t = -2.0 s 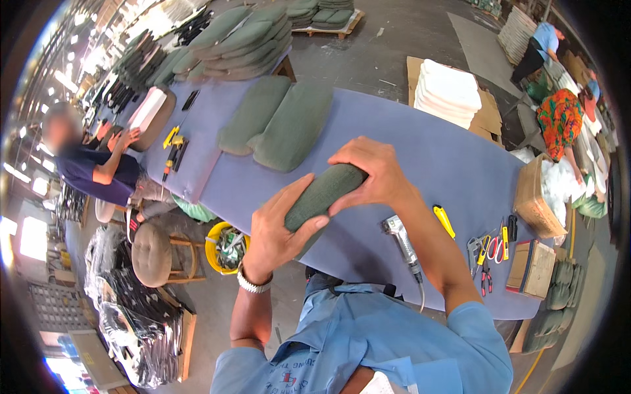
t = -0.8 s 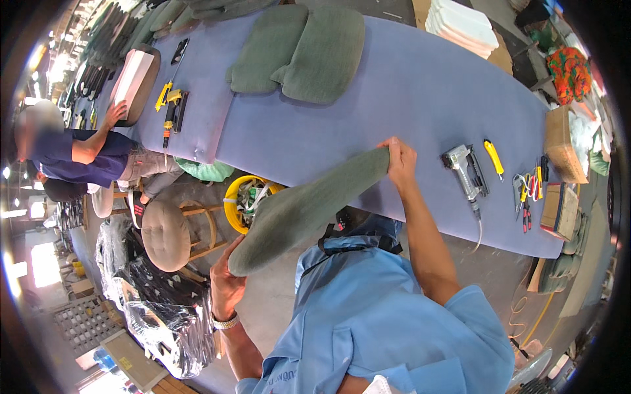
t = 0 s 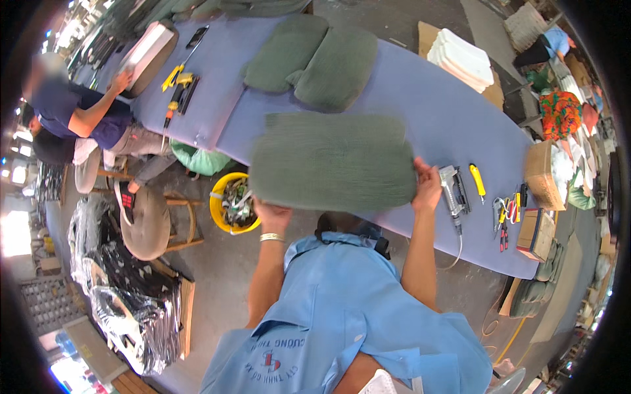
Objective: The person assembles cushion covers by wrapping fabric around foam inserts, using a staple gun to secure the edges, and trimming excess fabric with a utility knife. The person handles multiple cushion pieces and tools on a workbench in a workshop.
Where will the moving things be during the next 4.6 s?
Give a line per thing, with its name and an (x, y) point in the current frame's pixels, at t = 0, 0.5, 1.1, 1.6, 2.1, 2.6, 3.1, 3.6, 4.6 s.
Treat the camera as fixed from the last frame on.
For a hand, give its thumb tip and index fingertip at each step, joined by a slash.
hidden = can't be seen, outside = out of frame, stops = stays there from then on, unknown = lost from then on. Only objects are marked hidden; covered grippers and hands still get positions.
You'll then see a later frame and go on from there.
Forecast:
green fabric-covered foam cushion: (333, 163) (334, 171) (307, 126) (346, 152) (386, 218) (405, 206) (414, 171) (411, 165) (412, 165)
left hand: (256, 189)/(274, 182) (287, 185)/(295, 182) (221, 99)/(245, 87) (342, 98)/(353, 105) (410, 184)/(406, 177) (395, 230)/(397, 189) (421, 160)/(406, 135) (393, 232)/(375, 218) (394, 234)/(381, 212)
right hand: (436, 168)/(423, 167) (415, 167)/(407, 170) (374, 215)/(375, 177) (366, 198)/(361, 190) (403, 213)/(399, 218) (432, 186)/(426, 195) (452, 111)/(443, 110) (450, 104)/(446, 102) (396, 226)/(407, 224)

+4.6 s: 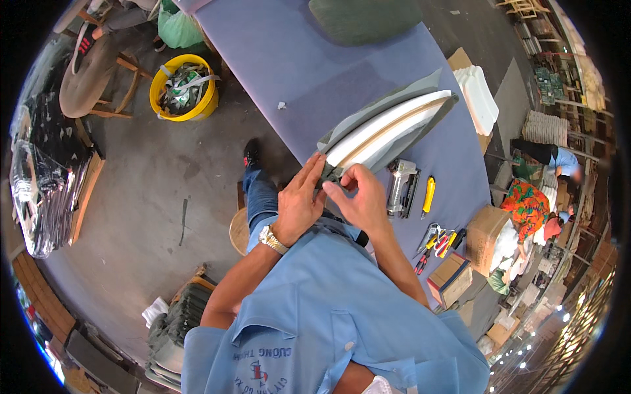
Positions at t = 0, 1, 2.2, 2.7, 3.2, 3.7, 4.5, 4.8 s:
green fabric-covered foam cushion: (386, 128) (381, 123) (384, 138) (387, 145) (389, 151) (384, 142) (386, 153) (383, 143)
silver pneumatic staple gun: (402, 187) (402, 187) (399, 178) (372, 216) (357, 223) (347, 214) (342, 226) (351, 226)
left hand: (323, 190)/(323, 156) (313, 181)/(315, 152) (331, 183)/(314, 157) (334, 187)/(319, 161) (327, 201)/(322, 166) (314, 194)/(314, 156) (324, 200)/(316, 168) (323, 194)/(315, 161)
right hand: (331, 181)/(345, 187) (325, 173)/(325, 181) (390, 182)/(408, 171) (361, 234)/(368, 213) (352, 239)/(353, 212) (339, 225)/(342, 207) (336, 242)/(341, 214) (347, 241)/(349, 213)

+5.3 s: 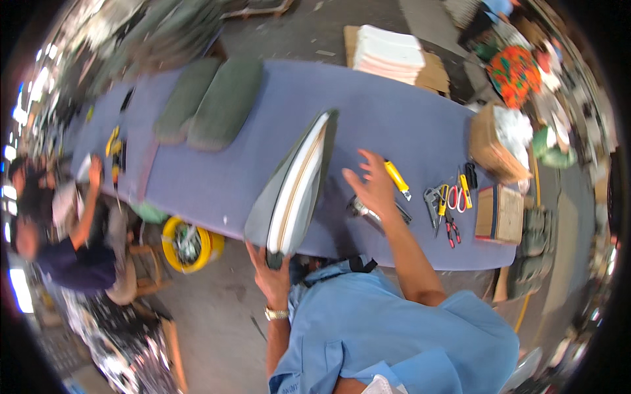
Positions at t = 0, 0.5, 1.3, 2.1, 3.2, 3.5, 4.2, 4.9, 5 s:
green fabric-covered foam cushion: (296, 189) (308, 190) (302, 227) (316, 214) (307, 214) (311, 215) (314, 217) (318, 219) (319, 220)
silver pneumatic staple gun: (373, 212) (373, 212) (373, 212) (373, 212) (373, 212) (373, 212) (373, 212) (375, 202) (369, 199)
left hand: (287, 256)/(244, 241) (294, 261)/(253, 240) (274, 312)/(240, 283) (325, 197)/(333, 167) (335, 160)/(339, 154) (337, 168)/(335, 156) (336, 184)/(325, 157) (330, 191)/(324, 160) (326, 194)/(325, 162)
right hand: (346, 174)/(360, 151) (350, 138)/(350, 128) (339, 176)/(345, 175) (337, 190)/(343, 186) (336, 187)/(339, 186) (336, 189)/(341, 184) (357, 203)/(366, 187) (365, 215)/(372, 187) (360, 216)/(366, 186)

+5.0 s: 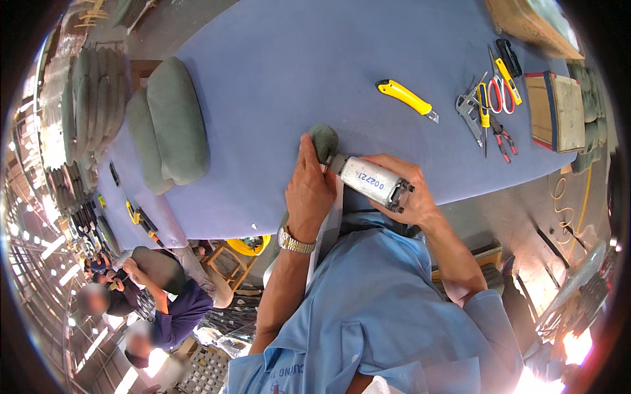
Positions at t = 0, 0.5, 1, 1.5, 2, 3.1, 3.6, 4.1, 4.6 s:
green fabric-covered foam cushion: (330, 212) (297, 189) (323, 204) (313, 204) (293, 176) (331, 194) (284, 169) (273, 183) (262, 171)
silver pneumatic staple gun: (373, 182) (364, 184) (365, 182) (345, 173) (361, 175) hidden (414, 164) stops
left hand: (325, 172)/(302, 137) (328, 175)/(309, 135) (321, 170)/(305, 129) (309, 169)/(297, 126) (321, 169)/(307, 126) (292, 202)/(278, 188) (275, 214)/(283, 201) (266, 243)/(278, 222) (304, 158)/(311, 144)
right hand: (370, 201)/(362, 163) (363, 203)/(353, 160) (362, 199)/(353, 154) (344, 191)/(334, 145) (358, 196)/(344, 147) (354, 127)/(350, 115) (263, 98)/(254, 70) (290, 263)/(273, 253) (320, 200)/(315, 184)

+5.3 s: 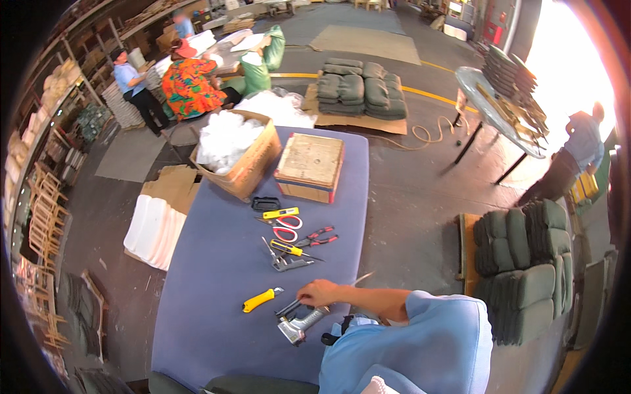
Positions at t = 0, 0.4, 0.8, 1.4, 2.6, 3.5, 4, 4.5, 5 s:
green fabric-covered foam cushion: (258, 385) (258, 389) outside outside (262, 390) outside outside stops
yellow utility knife: (260, 299) (260, 299) (260, 299) (254, 293) (198, 367) outside outside stops
left hand: (259, 343)/(262, 337) (260, 351)/(263, 347) outside outside (209, 386)/(204, 385) outside stops
right hand: (301, 304)/(299, 302) (285, 304)/(281, 301) (311, 275)/(308, 272) (266, 284)/(257, 278) (193, 361)/(192, 357) outside outside stops

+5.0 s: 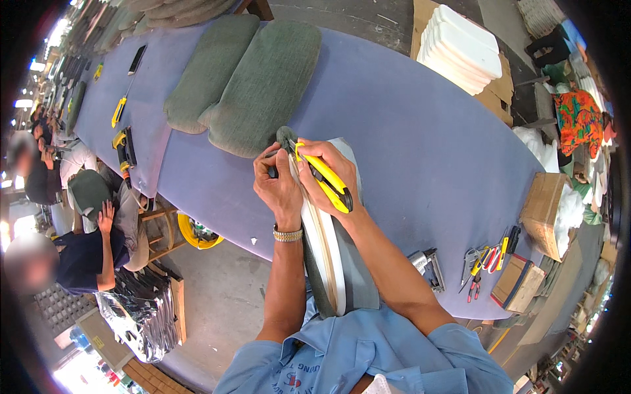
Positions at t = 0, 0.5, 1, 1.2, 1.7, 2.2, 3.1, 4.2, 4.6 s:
green fabric-covered foam cushion: (328, 231) (329, 233) (321, 235) (313, 234) (327, 234) (328, 237) (309, 242) (329, 252) (336, 249)
yellow utility knife: (323, 177) (327, 183) (327, 172) (320, 172) (328, 170) (330, 176) (353, 273) (396, 273) (382, 278)
left hand: (282, 151)/(283, 161) (283, 153)/(284, 164) (276, 143)/(276, 149) (280, 136)/(269, 146) (282, 145)/(279, 154) (291, 155)/(286, 163) (303, 283)/(304, 281) (335, 309)/(330, 307) (342, 308)/(338, 306)
right hand: (300, 163)/(305, 151) (305, 173)/(309, 161) (308, 159)/(309, 147) (299, 161)/(302, 146) (305, 159)/(306, 145) (308, 164)/(309, 150) (326, 270)/(326, 252) (358, 289)/(358, 275) (357, 290)/(364, 289)

